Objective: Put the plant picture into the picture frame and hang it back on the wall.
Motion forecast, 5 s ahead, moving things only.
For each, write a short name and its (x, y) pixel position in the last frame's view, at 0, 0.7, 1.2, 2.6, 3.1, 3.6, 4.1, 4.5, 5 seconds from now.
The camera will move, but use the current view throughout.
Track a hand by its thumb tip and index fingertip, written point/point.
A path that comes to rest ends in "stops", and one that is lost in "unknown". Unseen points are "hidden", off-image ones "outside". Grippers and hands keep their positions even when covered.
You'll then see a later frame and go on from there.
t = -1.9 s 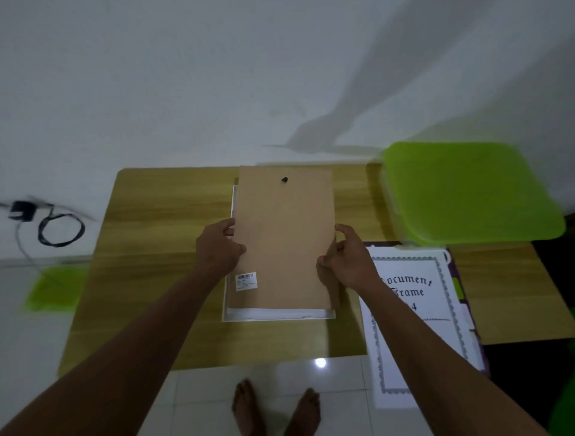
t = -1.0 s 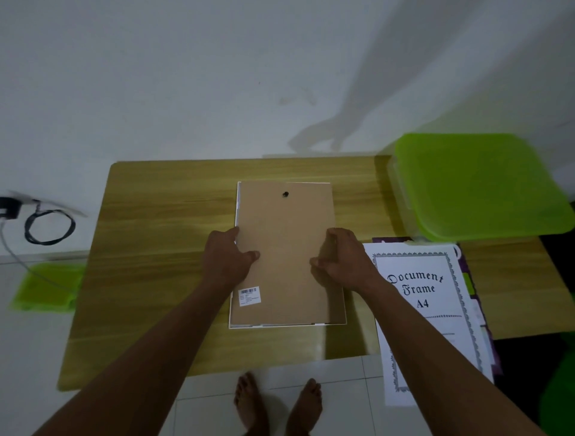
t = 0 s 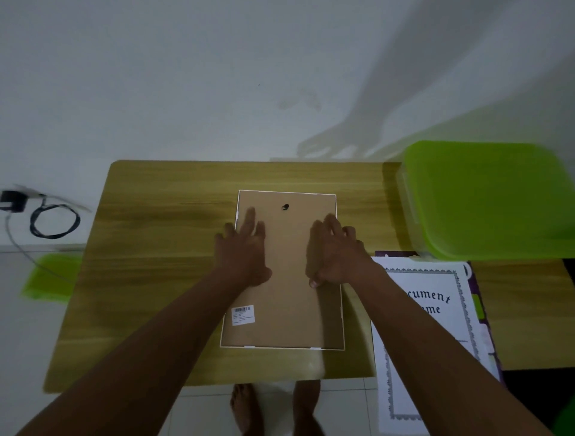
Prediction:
brown frame backing board: (285, 268) (284, 263) (285, 262) (291, 251) (264, 241) hidden hidden hidden hidden
white picture frame with plant picture: (285, 269) (284, 266) (285, 263) (291, 250) (261, 235) (325, 262) (426, 316) hidden hidden
left hand: (272, 270)/(261, 218) (277, 260)/(272, 199) (278, 274)/(270, 226) (264, 289)/(248, 244) (235, 300)/(213, 236) outside/(344, 322) unknown
right hand: (313, 285)/(319, 227) (301, 269)/(305, 200) (303, 273)/(314, 228) (325, 273)/(344, 229) (308, 262)/(332, 226) (403, 278)/(401, 236) unknown

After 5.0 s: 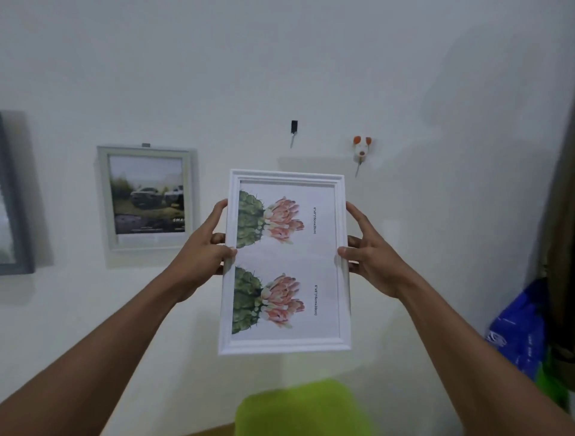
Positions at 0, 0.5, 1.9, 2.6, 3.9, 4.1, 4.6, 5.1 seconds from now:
white picture frame with plant picture: (285, 260) (284, 205) (280, 201) (281, 201) (280, 200) (280, 201) (280, 203) (281, 208)
left hand: (234, 249)/(232, 196) (259, 191)/(260, 142) (257, 189)/(250, 150) (260, 190)/(251, 154) (258, 193)/(249, 154) (258, 192)/(249, 154) (263, 188)/(248, 152) (266, 207)/(245, 192)
right hand: (340, 251)/(342, 203) (339, 192)/(344, 154) (329, 191)/(337, 165) (332, 187)/(341, 161) (331, 189)/(339, 164) (331, 189)/(340, 165) (330, 188)/(341, 167) (337, 219)/(347, 199)

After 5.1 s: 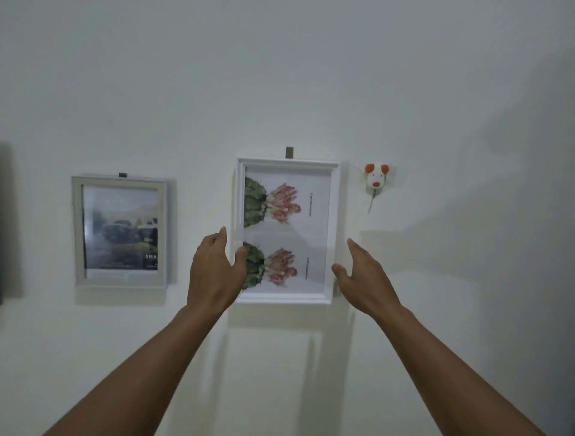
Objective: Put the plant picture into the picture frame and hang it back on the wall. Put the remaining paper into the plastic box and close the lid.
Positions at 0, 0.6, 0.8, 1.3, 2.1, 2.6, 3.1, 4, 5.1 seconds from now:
left hand: (241, 245)/(220, 225) outside outside outside outside outside outside outside outside
right hand: (336, 263)/(352, 237) outside outside outside outside outside outside outside outside

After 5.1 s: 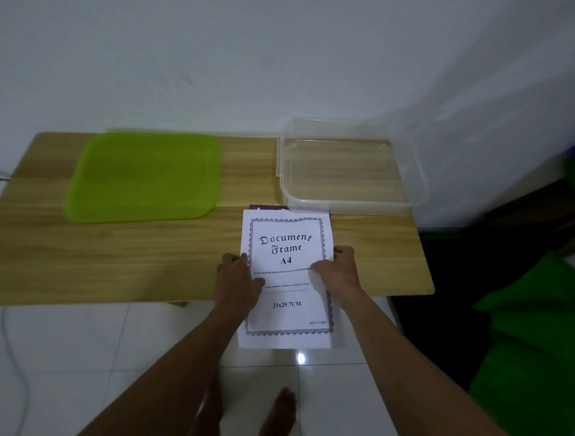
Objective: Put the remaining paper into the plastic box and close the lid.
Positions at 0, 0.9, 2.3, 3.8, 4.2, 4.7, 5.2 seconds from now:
green plastic box lid: (146, 177) (146, 177) (146, 177) (146, 177) (150, 177) (144, 178) (217, 156)
paper stack with Document Frame A4 sheet: (287, 275) (289, 281) (361, 175) (347, 172) stops
left hand: (264, 278)/(247, 263) (244, 267)/(251, 230) (318, 200)/(278, 150) (170, 165)/(152, 152) (99, 175)/(82, 161) (79, 186)/(71, 161) (143, 145)/(138, 121)
right hand: (313, 265)/(328, 252) (323, 277)/(334, 231) (362, 144)/(329, 128) (227, 143)/(240, 137) (195, 170)/(212, 173) (196, 186)/(212, 168) (281, 164)/(297, 142)

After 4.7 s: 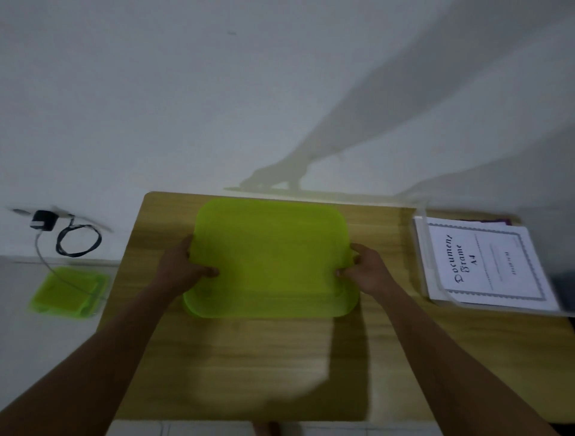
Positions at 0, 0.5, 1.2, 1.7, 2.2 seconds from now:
green plastic box lid: (271, 258) (384, 256) (510, 261) (498, 256) (495, 255)
left hand: (217, 275)/(200, 239) (342, 266)/(300, 215) (475, 270)/(445, 243) (460, 263)/(424, 237) (457, 260)/(422, 230)
right hand: (338, 277)/(345, 250) (470, 278)/(472, 244) outside (567, 258)/outside (565, 257)/outside

